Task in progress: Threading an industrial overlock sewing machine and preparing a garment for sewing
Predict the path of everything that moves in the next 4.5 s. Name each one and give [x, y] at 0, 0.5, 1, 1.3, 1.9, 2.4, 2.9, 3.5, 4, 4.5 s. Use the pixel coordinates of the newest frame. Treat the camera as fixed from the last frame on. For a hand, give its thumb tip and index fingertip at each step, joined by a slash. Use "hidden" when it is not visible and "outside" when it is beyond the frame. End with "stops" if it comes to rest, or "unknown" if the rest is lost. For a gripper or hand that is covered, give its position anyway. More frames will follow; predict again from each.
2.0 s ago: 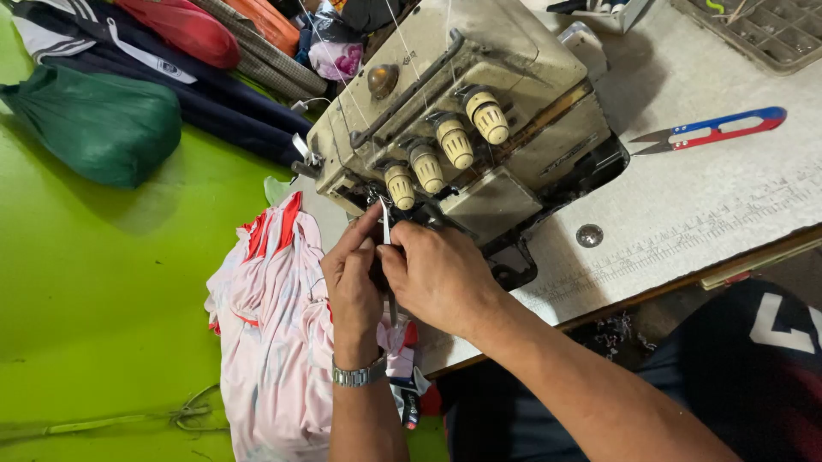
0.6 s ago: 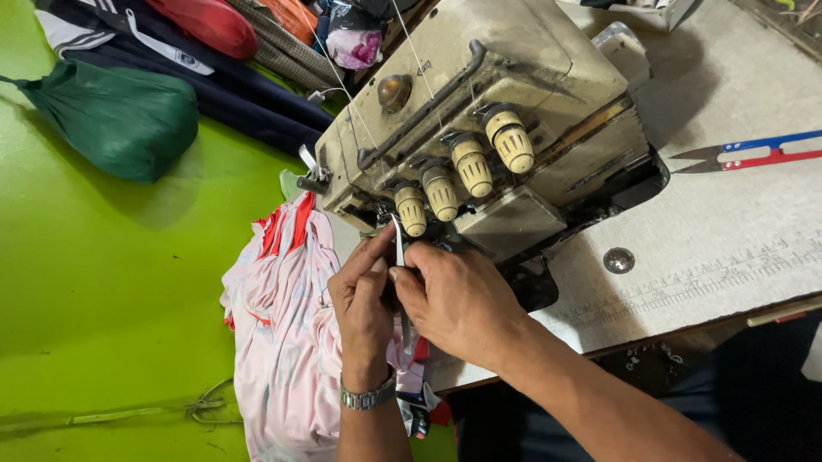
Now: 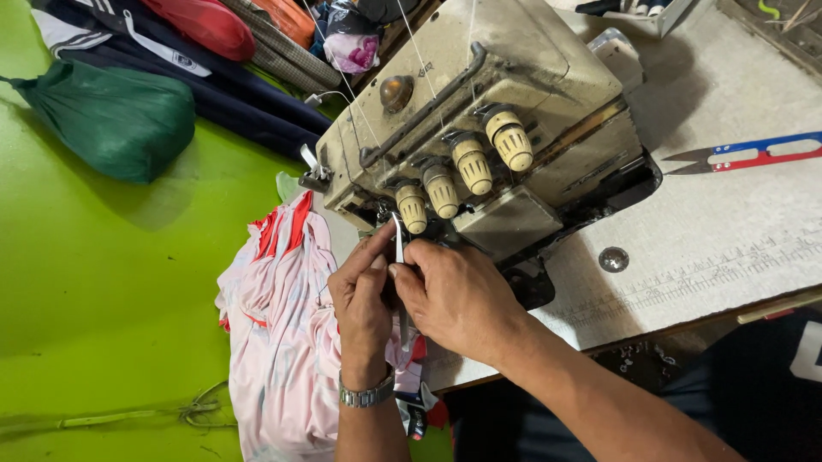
metal tweezers: [401, 272] [400, 272] [401, 274] [401, 272] [404, 279] [401, 276] [411, 284] [433, 292] [442, 309] [431, 311]
white sewing thread: hidden hidden hidden hidden [385, 213] [382, 212] [374, 227] [361, 241] [356, 254] [349, 261]
left hand: [385, 261]/[396, 218] [382, 263]/[393, 218] [382, 262]/[393, 220] [382, 263]/[394, 222] [379, 227]/[367, 216] [378, 217]/[381, 217] [369, 238]/[367, 246] [358, 258]/[358, 269] [357, 275]/[354, 286] [351, 277]/[349, 285]
right hand: [395, 264]/[412, 276] [395, 265]/[409, 277] [395, 264]/[409, 272] [398, 264]/[410, 270] [396, 270]/[405, 276] [389, 271]/[400, 275] [402, 281]/[412, 289] [424, 282]/[422, 289] [428, 296]/[433, 304] [417, 298]/[424, 303]

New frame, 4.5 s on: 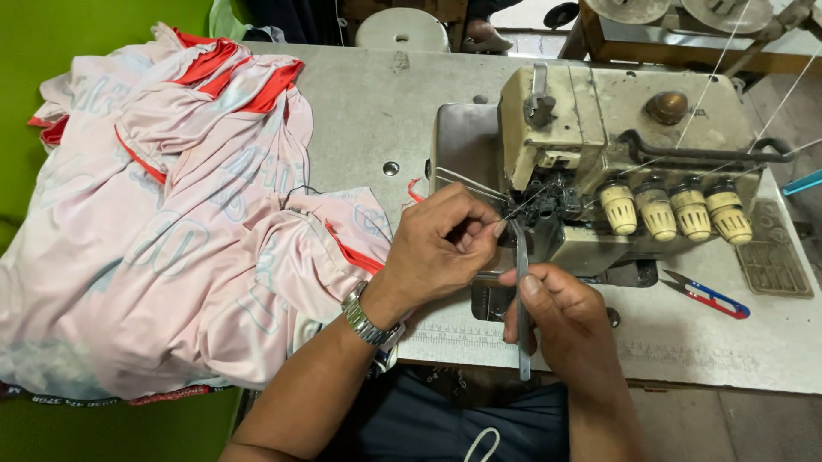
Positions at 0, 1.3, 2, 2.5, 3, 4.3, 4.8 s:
metal tweezers: [523, 298] [532, 302] [525, 327] [531, 346] [544, 348] [549, 335] [571, 312]
white sewing thread: [518, 208] [543, 200] [513, 205] [539, 203] [513, 236] [505, 260] [500, 263]
left hand: [495, 224]/[494, 231] [518, 223]/[539, 207] [480, 213]/[480, 223] [525, 210]/[521, 216] [477, 282]/[456, 297] [462, 346]/[456, 353] [456, 339]/[448, 346]
right hand: [526, 280]/[502, 284] [530, 280]/[510, 293] [524, 309]/[504, 323] [526, 330]/[509, 341] [540, 334]/[521, 344] [556, 332]/[529, 332] [576, 288]/[551, 301]

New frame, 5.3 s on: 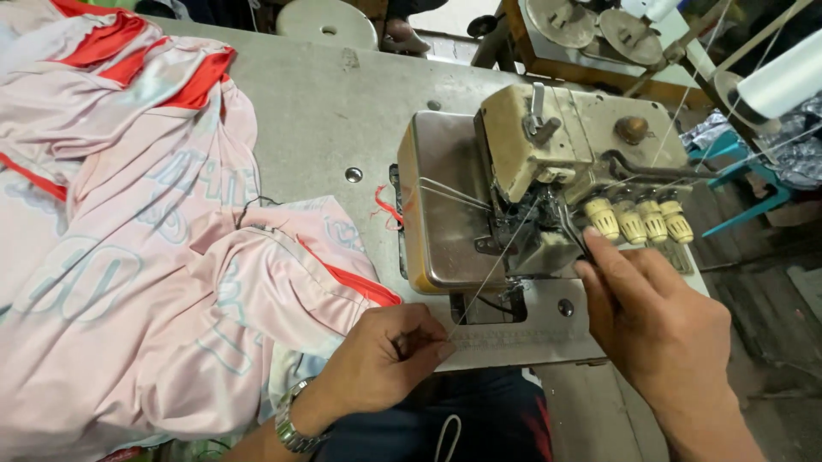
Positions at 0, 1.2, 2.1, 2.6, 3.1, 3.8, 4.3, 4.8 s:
metal tweezers: [586, 249] [556, 227] [554, 239] [547, 245] [542, 240] [534, 244] [528, 241] [537, 246]
left hand: [451, 348]/[441, 352] [451, 342]/[449, 350] [466, 342]/[452, 351] [471, 342]/[461, 348] [469, 342]/[457, 348] [463, 340]/[454, 346] [465, 338]/[452, 346] [469, 338]/[458, 345]
right hand: [581, 269]/[587, 235] [555, 231]/[559, 221] [557, 247]/[555, 232] [542, 251]/[553, 238] [532, 237]/[548, 227] [529, 247]/[540, 232] [523, 240]/[536, 222] [535, 253]/[542, 238]

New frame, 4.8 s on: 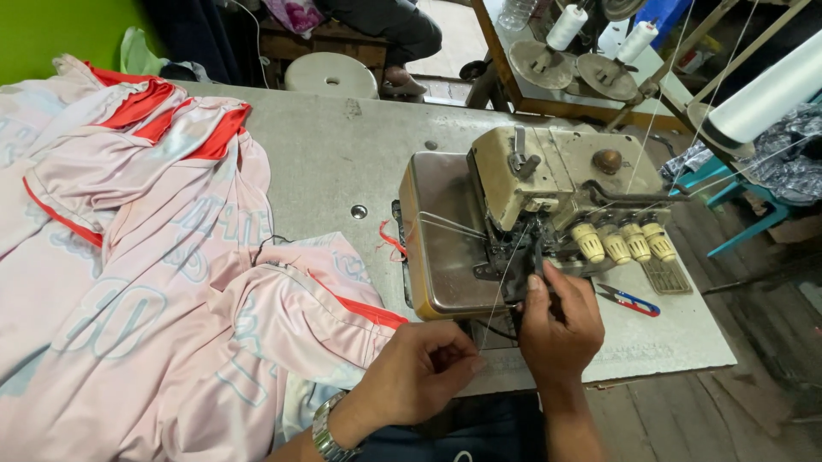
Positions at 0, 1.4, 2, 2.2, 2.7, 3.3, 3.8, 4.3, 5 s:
metal tweezers: [541, 272] [552, 359] [576, 394] [595, 393] [609, 353] [566, 355] [561, 355] [587, 331] [568, 302]
white sewing thread: [500, 287] [519, 301] [544, 304] [560, 298] [546, 296] [531, 284] [535, 281] [537, 278] [513, 275]
left hand: [482, 361]/[472, 369] [502, 398]/[491, 401] [514, 360]/[570, 347] [589, 381]/[603, 371] [549, 379]/[549, 381] [522, 331]/[526, 335] [533, 332]/[537, 326] [540, 343]/[548, 311] [502, 270]/[495, 255]
right hand: [539, 279]/[544, 264] [533, 386]/[542, 340] [538, 384]/[546, 383] [565, 386]/[571, 378] [626, 345]/[576, 322] [576, 367]/[548, 355] [567, 366]/[558, 354] [603, 340]/[590, 331] [577, 317]/[569, 292]

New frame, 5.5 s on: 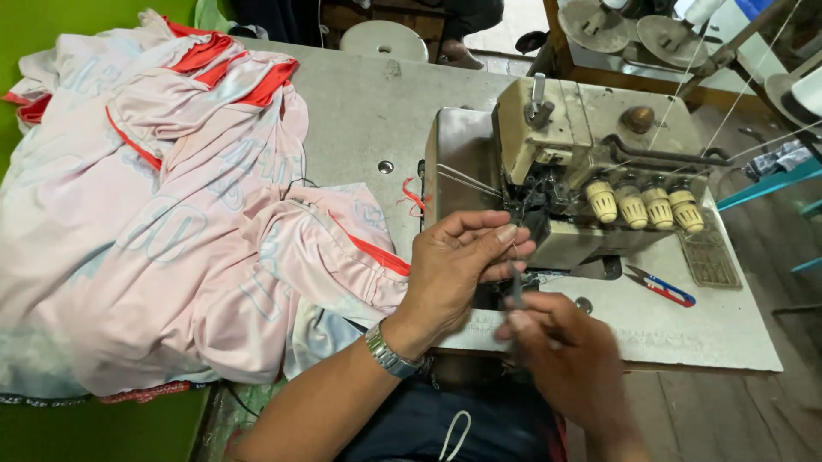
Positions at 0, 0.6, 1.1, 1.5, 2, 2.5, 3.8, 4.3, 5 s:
metal tweezers: [518, 308] [549, 287] [577, 265] [592, 210] [580, 198] [580, 197] [574, 191] stops
left hand: [511, 231]/[509, 221] [517, 236]/[514, 224] [482, 213]/[494, 196] [473, 214]/[485, 209] stops
right hand: [515, 321]/[512, 307] [551, 292]/[545, 278] [578, 272]/[578, 268] [601, 211]/[610, 234] [587, 198]/[601, 222] [586, 199]/[606, 224] [577, 194]/[603, 220] [585, 194]/[606, 225] [582, 207]/[598, 221]

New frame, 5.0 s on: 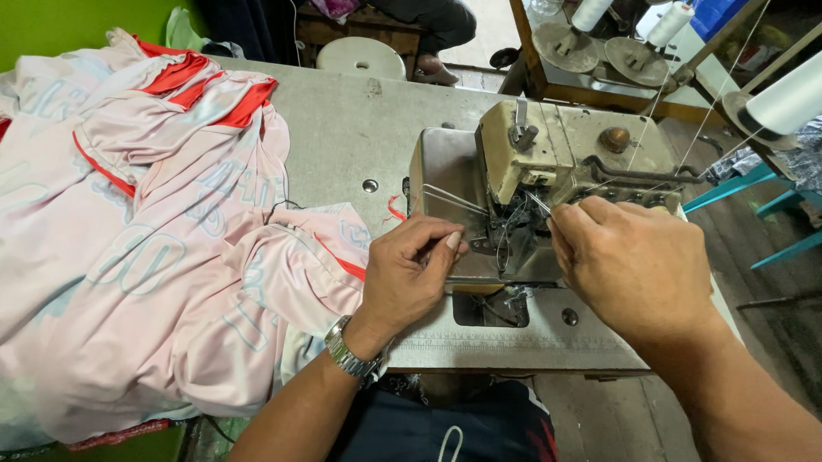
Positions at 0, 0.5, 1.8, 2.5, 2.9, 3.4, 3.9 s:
metal tweezers: [551, 214] [554, 216] [548, 211] [544, 214] [554, 237] [543, 216] [545, 249]
left hand: [454, 236]/[466, 236] [455, 236]/[466, 234] [453, 234]/[463, 236] [449, 233]/[459, 235] [451, 233]/[461, 237] [454, 235]/[461, 237] [489, 234]/[500, 208]
right hand: [563, 226]/[579, 240] [554, 219]/[581, 238] [549, 210]/[573, 233] [564, 218]/[575, 241] [561, 241]/[571, 254] [550, 211]/[574, 240] [552, 259]/[558, 262]

